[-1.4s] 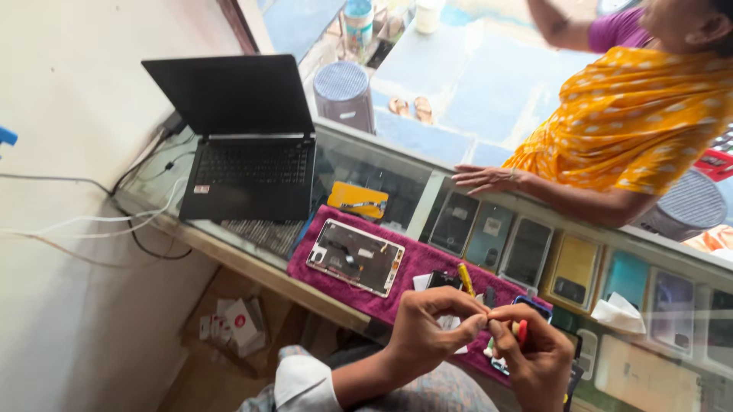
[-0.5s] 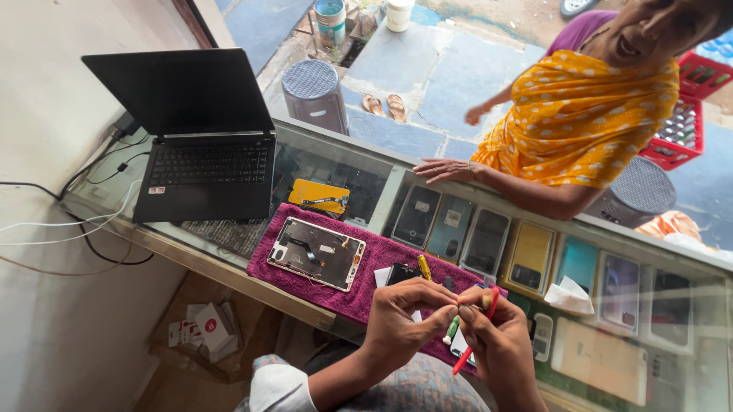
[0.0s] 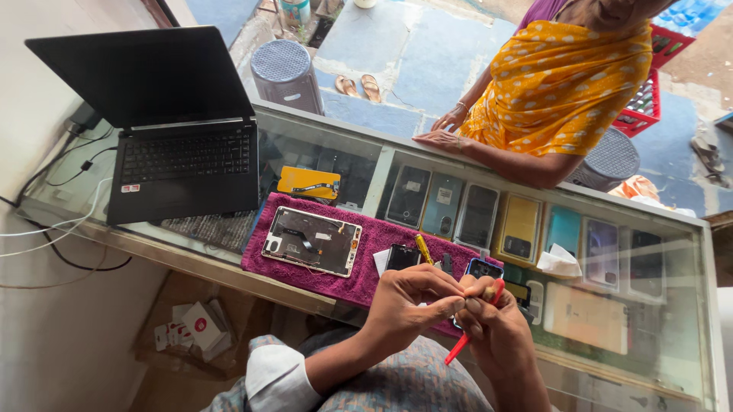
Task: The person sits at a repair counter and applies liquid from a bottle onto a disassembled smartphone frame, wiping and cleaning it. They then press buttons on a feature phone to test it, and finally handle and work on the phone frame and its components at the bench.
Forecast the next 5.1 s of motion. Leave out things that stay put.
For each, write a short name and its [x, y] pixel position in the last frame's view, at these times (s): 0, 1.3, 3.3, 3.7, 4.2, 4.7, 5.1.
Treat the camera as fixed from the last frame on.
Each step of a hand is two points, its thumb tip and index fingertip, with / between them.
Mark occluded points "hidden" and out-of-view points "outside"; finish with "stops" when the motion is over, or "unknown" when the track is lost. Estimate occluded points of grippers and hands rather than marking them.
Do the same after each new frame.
red toothbrush: [475, 324] [483, 331] [594, 365] [497, 324] [464, 310] [495, 320] [505, 335]
left hand: [457, 303]/[459, 296] [449, 311]/[449, 306] [452, 303]/[455, 299] [456, 298]/[456, 297] [423, 290]/[426, 287] [446, 302]/[446, 301] [457, 308]/[456, 308]
right hand: [475, 302]/[473, 296] [463, 311]/[463, 307] outside [466, 301]/[465, 295] [439, 288]/[435, 287] [463, 297]/[460, 297] [476, 313]/[477, 314]

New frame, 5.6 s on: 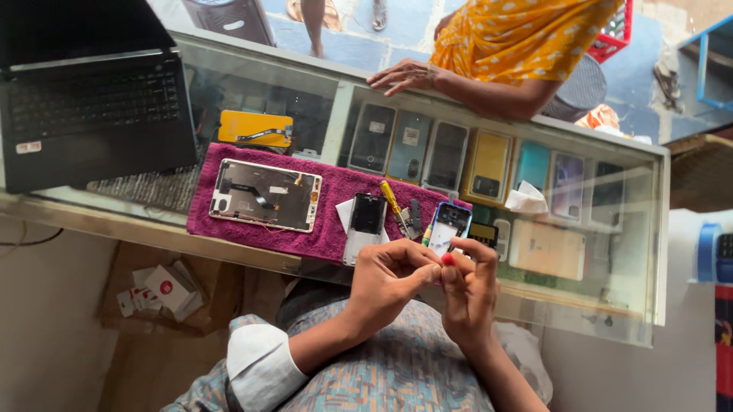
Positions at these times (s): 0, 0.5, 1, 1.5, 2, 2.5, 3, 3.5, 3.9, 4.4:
red toothbrush: [448, 260] [420, 244] [492, 227] [535, 252] [530, 275] stops
left hand: [434, 269]/[434, 271] [398, 258]/[400, 261] [395, 254]/[399, 254] [429, 281]/[432, 280] [415, 281]/[418, 278] [364, 249]/[367, 247] [396, 346]/[398, 345] outside outside outside
right hand: [452, 269]/[460, 248] [421, 256]/[432, 245] [488, 234]/[495, 220] [532, 251]/[543, 240] [481, 241]/[478, 240] [376, 261]/[380, 252] [414, 355]/[413, 348] outside outside outside

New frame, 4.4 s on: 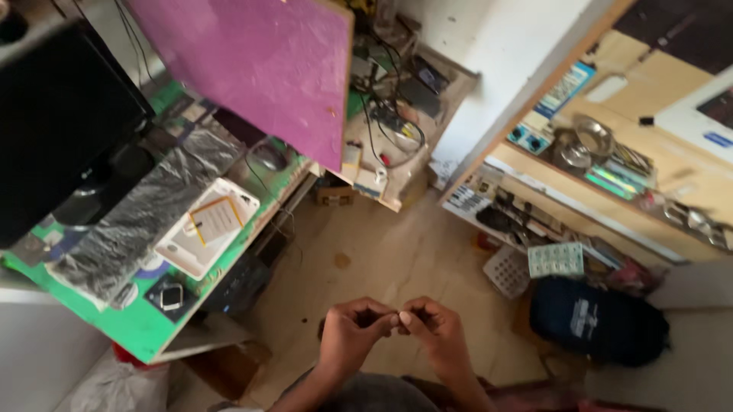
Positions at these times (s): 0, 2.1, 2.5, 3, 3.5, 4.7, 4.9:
white and red glue tube: hidden hidden [332, 330] outside outside outside outside
left hand: [394, 315]/[394, 314] [378, 211]/[379, 213] [259, 380]/[274, 373] outside outside outside outside
right hand: [406, 310]/[401, 313] outside [346, 309]/[340, 311] outside outside outside outside

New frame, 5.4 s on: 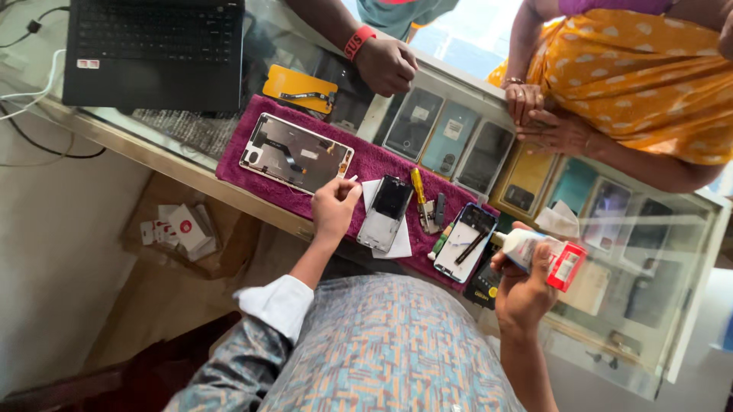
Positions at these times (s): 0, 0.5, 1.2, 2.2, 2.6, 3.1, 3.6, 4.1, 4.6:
white and red glue tube: [541, 255] [527, 253] [518, 279] [513, 273] [492, 268] [497, 258] [474, 240] [491, 253] [528, 280]
black and silver smartphone frame: [385, 213] [385, 213] [385, 213] [385, 213] [386, 217] [403, 214] [414, 206] [432, 230] [410, 249]
left hand: [360, 184]/[357, 185] [384, 202]/[381, 202] [365, 197]/[361, 197] [366, 183]/[360, 189] [381, 227]/[363, 215] [393, 220]/[380, 219] [404, 218]/[388, 212] [415, 205]/[423, 185] [412, 207]/[432, 174]
right hand: [551, 247]/[528, 231] [535, 243]/[506, 227] [525, 269]/[512, 254] [516, 264]/[491, 247] [500, 261]/[471, 245] [502, 252]/[475, 234] [477, 236]/[456, 210] [494, 245]/[463, 220] [540, 277]/[499, 244]

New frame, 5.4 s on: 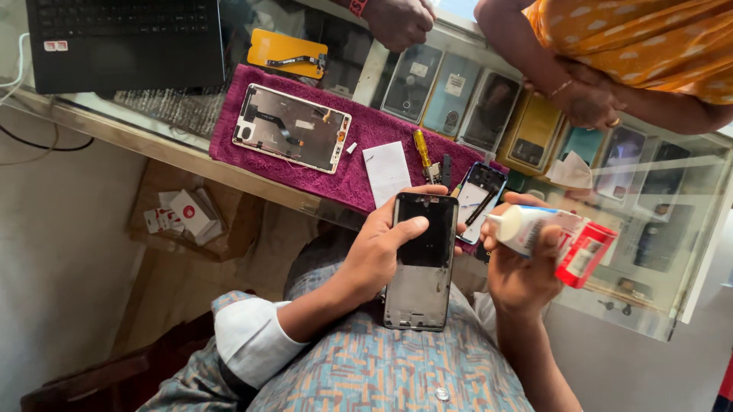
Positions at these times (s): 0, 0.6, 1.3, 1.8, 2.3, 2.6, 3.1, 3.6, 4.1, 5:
white and red glue tube: [551, 240] [510, 227] [493, 229] [485, 227] [482, 228] [481, 229] [478, 234] [478, 235] [482, 238] [485, 238]
black and silver smartphone frame: [420, 262] [421, 269] [423, 277] stops
left hand: [422, 219]/[443, 193] [426, 224]/[453, 217] [433, 236]/[450, 233] [433, 236]/[447, 233] [434, 236]/[446, 234] [434, 237]/[447, 236] [433, 240]/[445, 236] [433, 241]/[446, 236] [436, 241]/[448, 238] [439, 240]/[449, 238]
right hand: [561, 236]/[511, 203] [517, 214]/[492, 196] [493, 213]/[476, 217] [482, 213]/[474, 223] [477, 222]/[482, 237] [473, 234]/[482, 236] [459, 247]/[478, 241] [461, 245]/[481, 243] [444, 253]/[474, 227] [450, 248]/[476, 225]

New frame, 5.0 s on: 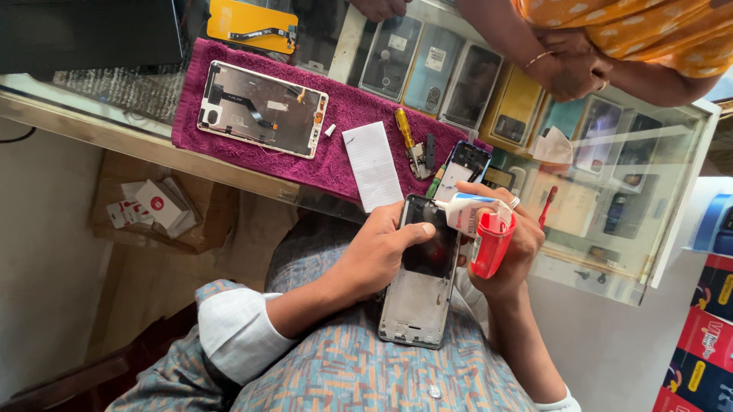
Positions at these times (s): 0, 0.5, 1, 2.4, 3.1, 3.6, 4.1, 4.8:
white and red glue tube: [480, 224] [483, 228] [491, 233] [490, 234] [493, 241] stops
left hand: [431, 227]/[441, 225] [431, 231]/[449, 221] [434, 234]/[454, 216] [433, 236]/[454, 217] [433, 239]/[450, 224] [433, 241]/[454, 225] [435, 238]/[453, 229] [435, 239]/[447, 236]
right hand: [443, 237]/[471, 210] [459, 234]/[478, 227] [463, 236]/[487, 237] [469, 229]/[480, 221] [465, 224]/[472, 220] [488, 212]/[484, 200] [496, 212]/[492, 198] [493, 215]/[487, 197]

